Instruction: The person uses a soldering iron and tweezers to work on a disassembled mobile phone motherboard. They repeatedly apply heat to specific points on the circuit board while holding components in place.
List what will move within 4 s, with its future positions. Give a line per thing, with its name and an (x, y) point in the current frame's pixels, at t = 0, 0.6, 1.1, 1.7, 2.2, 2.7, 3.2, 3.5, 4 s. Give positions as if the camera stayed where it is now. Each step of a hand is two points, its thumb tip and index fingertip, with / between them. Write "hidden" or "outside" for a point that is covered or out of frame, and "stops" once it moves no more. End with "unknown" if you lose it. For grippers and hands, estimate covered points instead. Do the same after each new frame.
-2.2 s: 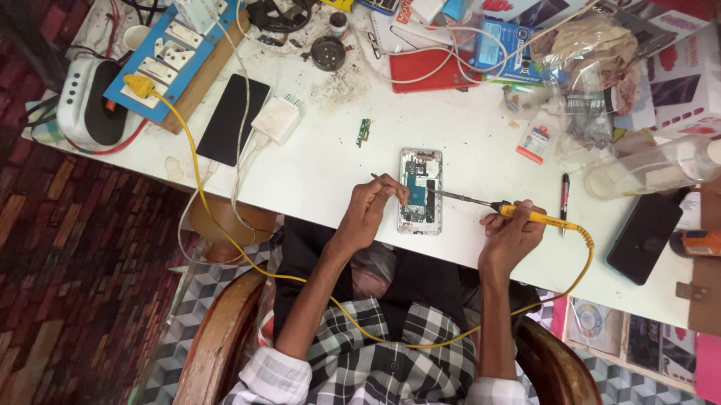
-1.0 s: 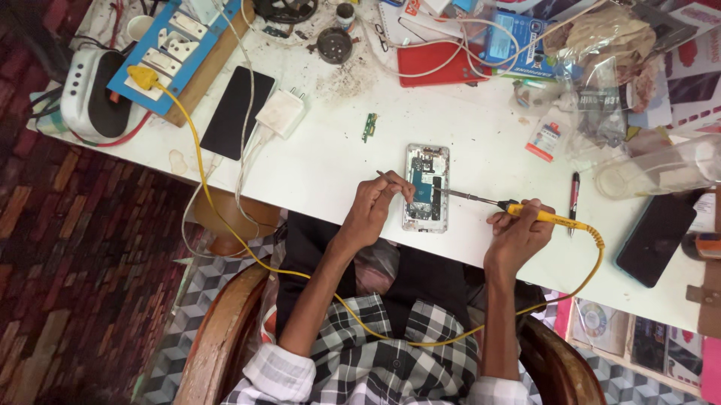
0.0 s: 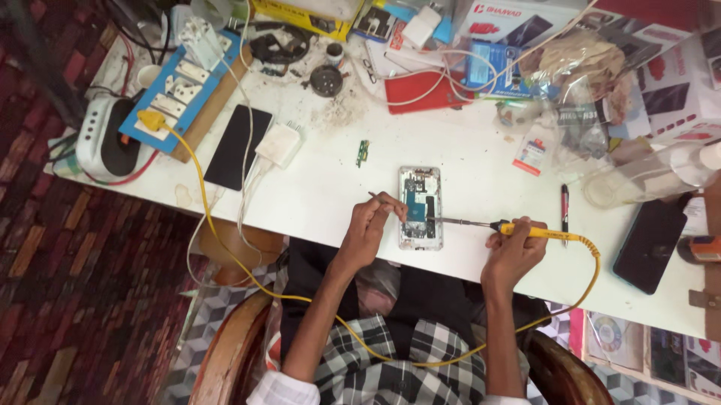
metal tweezers: (386, 204) (385, 204) (388, 209) (378, 204) (366, 199) (388, 203) (391, 206) (396, 207) (389, 207)
left hand: (388, 203)/(400, 215) (388, 202)/(399, 215) (396, 210)/(413, 208) (374, 199)/(392, 207) (360, 191)/(370, 194) (385, 201)/(398, 203) (388, 205)/(402, 207) (395, 205)/(409, 207) (387, 198)/(400, 201)

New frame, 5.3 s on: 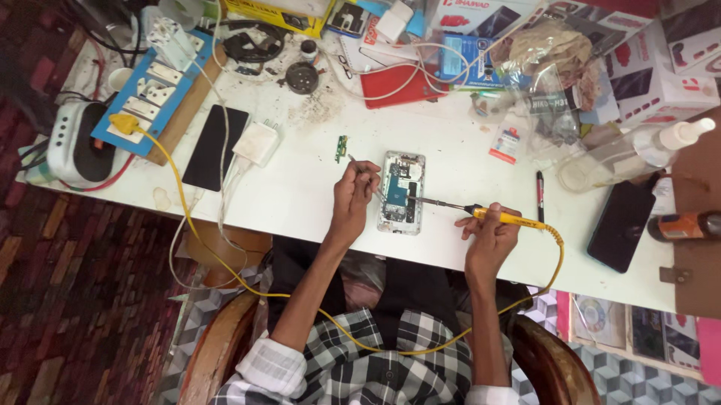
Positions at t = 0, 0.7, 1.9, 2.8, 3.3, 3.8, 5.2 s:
metal tweezers: (366, 177) (367, 179) (377, 185) stops
left hand: (366, 171)/(379, 172) (364, 171)/(378, 170) (379, 180)/(393, 176) (382, 190)/(386, 197) (379, 188)/(386, 200) stops
right hand: (497, 205)/(489, 212) (497, 205)/(491, 212) (496, 206)/(489, 213) (506, 202)/(498, 209) (506, 206)/(500, 214) (512, 209)/(504, 216) (502, 203)/(493, 209)

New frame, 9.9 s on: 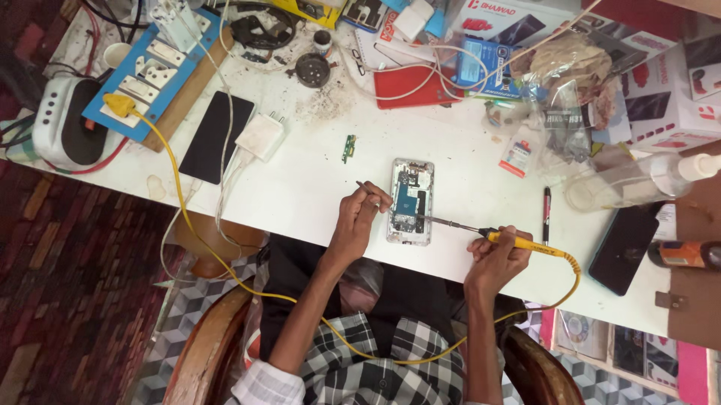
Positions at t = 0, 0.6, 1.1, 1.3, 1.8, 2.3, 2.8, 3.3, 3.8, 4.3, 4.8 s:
yellow soldering iron: (495, 236) (502, 232) (548, 231) (582, 225) (562, 230) (533, 233) (509, 233) (503, 230) stops
right hand: (514, 227)/(503, 235) (521, 227)/(511, 230) (562, 237)/(555, 229) (596, 232)/(591, 240) (565, 232)/(584, 227) (536, 236)/(542, 240) (528, 226)/(509, 226) (522, 223)/(501, 224) (518, 223)/(501, 226) stops

